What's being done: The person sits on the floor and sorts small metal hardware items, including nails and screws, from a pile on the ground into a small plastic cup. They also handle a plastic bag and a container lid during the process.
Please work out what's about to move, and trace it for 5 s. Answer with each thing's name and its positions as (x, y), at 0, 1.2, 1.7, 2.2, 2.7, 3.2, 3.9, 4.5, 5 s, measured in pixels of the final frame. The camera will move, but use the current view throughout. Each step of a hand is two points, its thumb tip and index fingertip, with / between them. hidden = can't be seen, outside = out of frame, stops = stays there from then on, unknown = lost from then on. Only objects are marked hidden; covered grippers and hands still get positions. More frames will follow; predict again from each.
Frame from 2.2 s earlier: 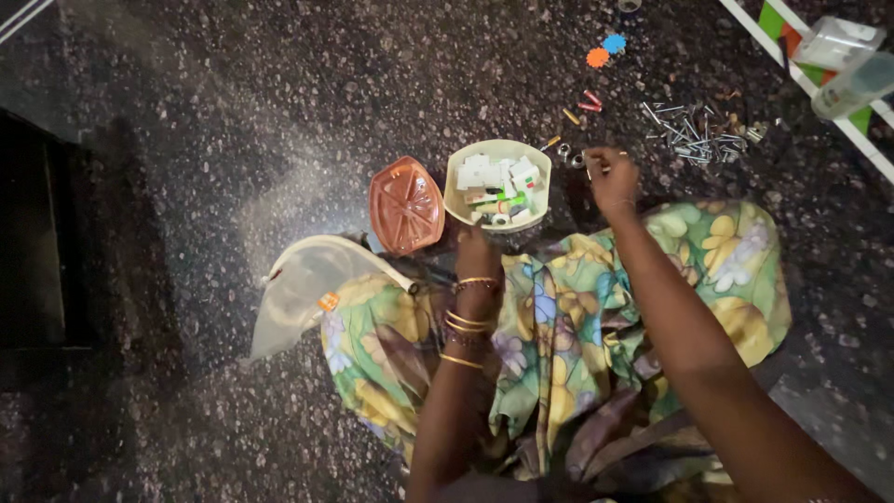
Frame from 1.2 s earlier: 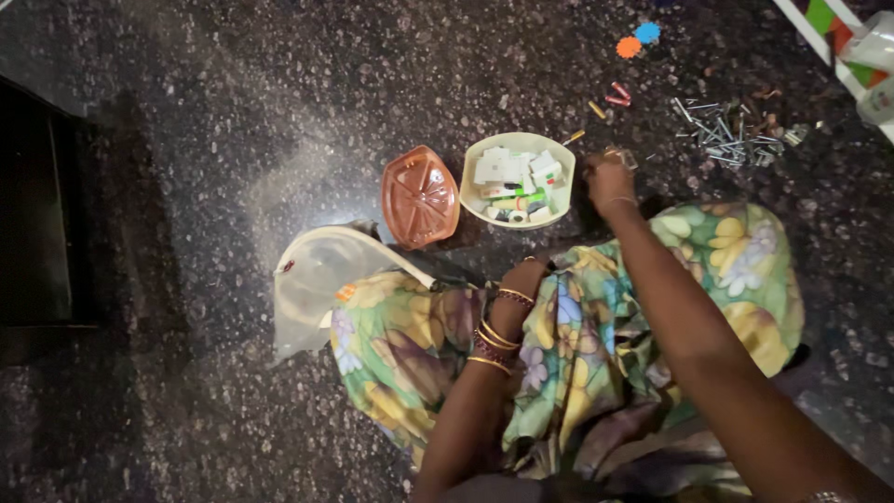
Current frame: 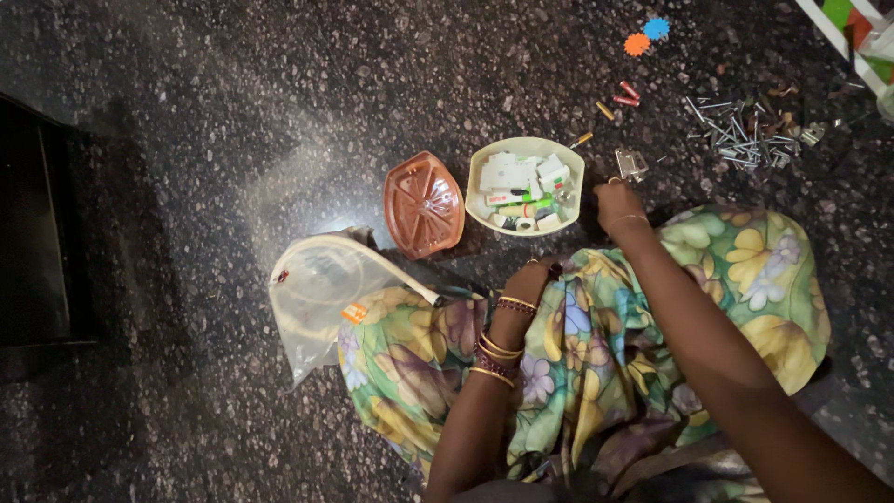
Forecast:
cream plastic container: (524, 186) (524, 186) (524, 186) (524, 186) (524, 186) (524, 186) (524, 182) (471, 138) (448, 149)
small roll of clear tape: hidden hidden hidden hidden (642, 55) (549, 194) (454, 172) stops
left hand: (555, 272)/(559, 263) (557, 283)/(554, 272) (561, 279)/(557, 272) (562, 281)/(558, 270) (564, 273)/(560, 265) (558, 284)/(553, 273) (546, 279)/(543, 275) (550, 264)/(546, 265) (593, 274)/(594, 268)
right hand: (606, 203)/(597, 194) (626, 135)/(623, 119) (610, 118)/(609, 93) unknown

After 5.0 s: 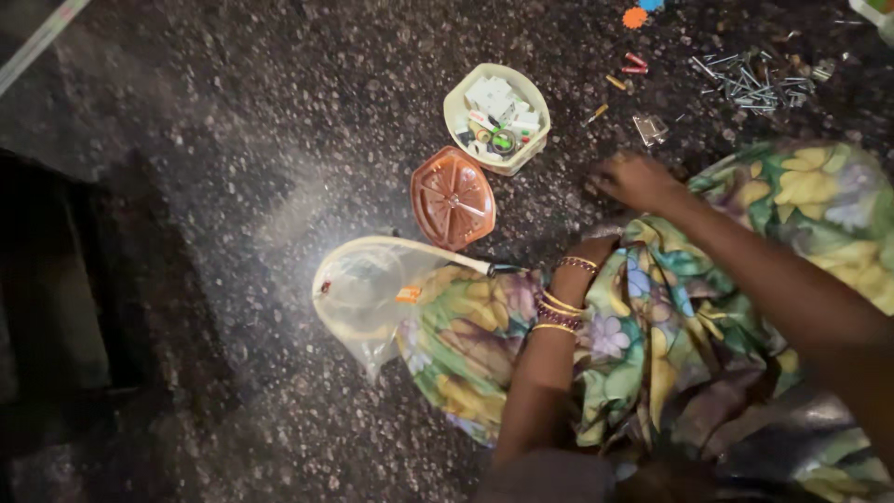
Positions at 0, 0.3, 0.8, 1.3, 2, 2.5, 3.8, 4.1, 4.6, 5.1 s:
clear plastic bag with tubing: (366, 291) (366, 291) (366, 291) (366, 291) (366, 291) (358, 302) (338, 269) (333, 271) (341, 266) (357, 275)
left hand: (622, 241)/(621, 238) (640, 239)/(635, 239) (641, 256)/(638, 255) (640, 270)/(635, 269) (425, 324)/(418, 309) (404, 354)/(375, 351) (262, 284)/(250, 276) (252, 286)/(249, 282) (307, 303)/(287, 300) (407, 287)/(368, 311)
right hand: (599, 187)/(600, 176) (641, 245)/(649, 244) (653, 257)/(657, 256) (644, 276)/(650, 272) (584, 154)/(577, 142) (594, 142)/(590, 138) (659, 116)/(661, 112) (542, 146)/(541, 153) (382, 282)/(397, 296) (406, 289)/(417, 295)

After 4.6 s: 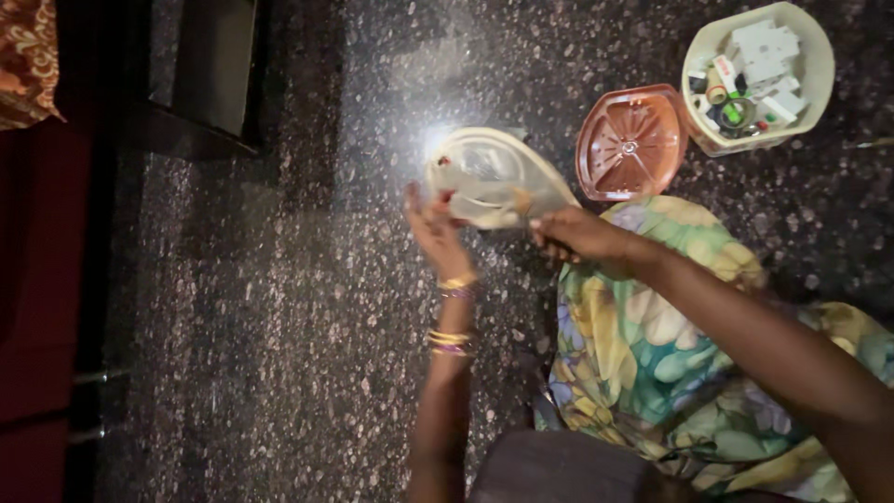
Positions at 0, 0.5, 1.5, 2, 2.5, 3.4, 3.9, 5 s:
clear plastic bag with tubing: (492, 179) (496, 191) (487, 180) (480, 164) (507, 111) (551, 108) stops
left hand: (439, 203)/(414, 185) (542, 233)/(484, 235) (540, 157)/(536, 157) (459, 104)/(479, 90) (486, 38)/(490, 26) outside/(890, 343) (860, 378)/(820, 355) outside
right hand: (532, 222)/(539, 246) (544, 238)/(550, 249) (602, 184)/(587, 179) (507, 178)/(493, 157) outside outside outside outside

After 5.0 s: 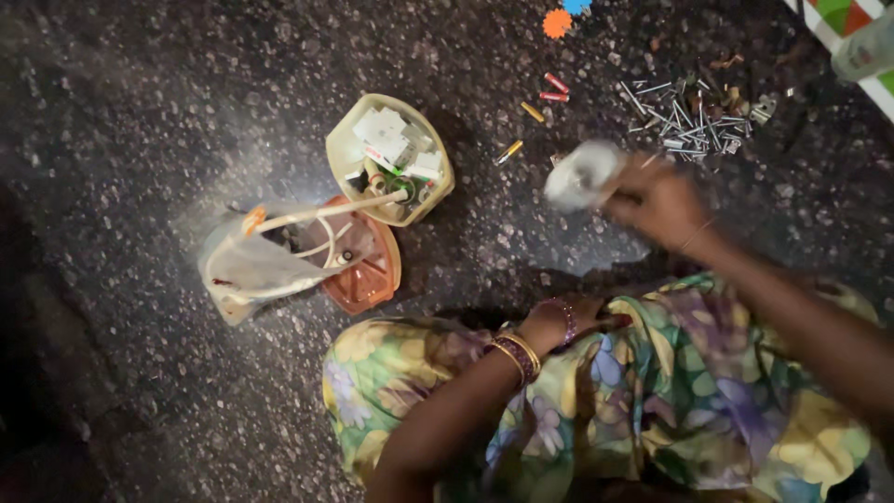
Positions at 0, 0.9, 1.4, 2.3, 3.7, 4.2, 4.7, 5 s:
small clear plastic cup: (584, 176) (523, 252) stops
bunch of flat metal pieces: hidden (564, 170) (569, 173) (570, 170) (521, 253) stops
left hand: (630, 325)/(617, 297) (628, 325)/(621, 296) (631, 322)/(617, 291) (628, 324)/(623, 293) (619, 323)/(590, 298) (611, 314)/(590, 292) (618, 312)/(603, 297) (627, 315)/(610, 297)
right hand: (612, 210)/(603, 188) (570, 185)/(553, 152) (576, 206)/(581, 198) (571, 184)/(587, 168) (582, 249)/(588, 241) (565, 258)/(549, 242) (526, 220)/(522, 188) (519, 162)/(493, 146)

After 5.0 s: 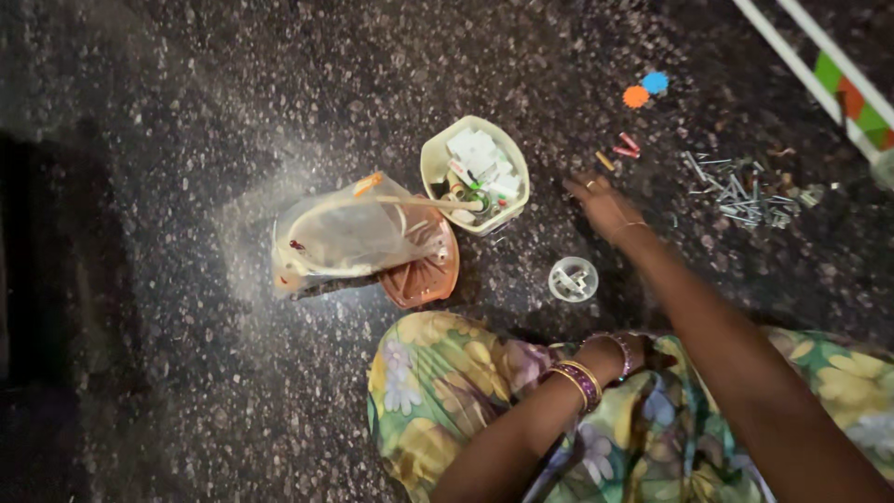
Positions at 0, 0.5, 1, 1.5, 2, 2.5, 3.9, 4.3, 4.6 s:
small yellow-handled screwdriver: (587, 202) (609, 221) (589, 250) (568, 281) stops
yellow battery: (605, 161) (605, 161) (605, 161) (614, 154) (621, 220) (574, 285) (574, 294) hidden hidden
red battery: (624, 151) (624, 151) (624, 151) (624, 151) (624, 151) (624, 151) (608, 241) (572, 286) (581, 289)
right hand: (589, 202)/(568, 184) (615, 229)/(610, 219) (580, 283)/(570, 280) (619, 184)/(613, 156) (634, 234)/(624, 222) (586, 298)/(579, 290) (612, 250)/(612, 242) (572, 295)/(570, 286) (611, 207)/(605, 203)

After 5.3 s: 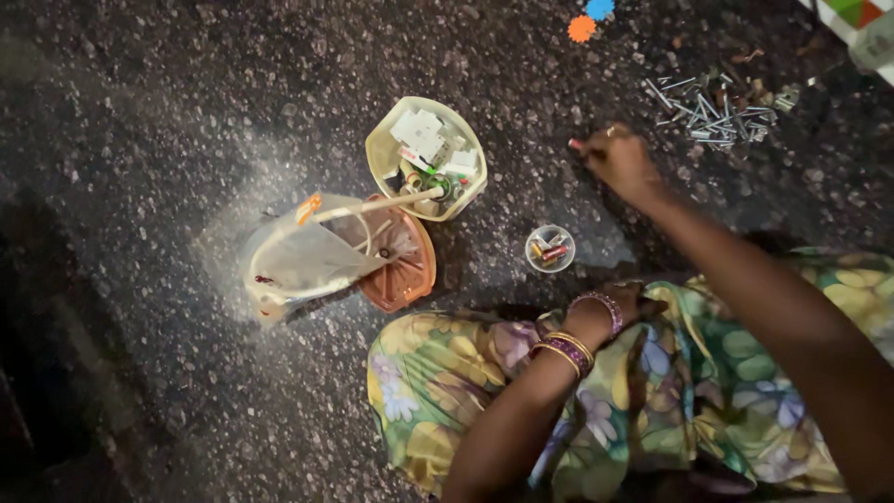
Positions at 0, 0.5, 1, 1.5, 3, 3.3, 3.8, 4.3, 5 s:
red battery: (577, 145) (549, 256) hidden hidden hidden hidden hidden hidden hidden
left hand: (664, 307)/(640, 290) (644, 302)/(627, 286) (647, 304)/(624, 290) (642, 277)/(639, 261) (626, 285)/(616, 276) (625, 289)/(614, 272) (624, 287)/(610, 273) (628, 288)/(614, 271) (629, 290)/(618, 271)
right hand: (590, 155)/(582, 148) (562, 251)/(548, 245) (775, 122)/(767, 91) (766, 129)/(782, 115) (812, 121)/(839, 95) (775, 140)/(814, 114) (749, 131)/(750, 115) (658, 174)/(651, 146) (654, 204)/(655, 168)

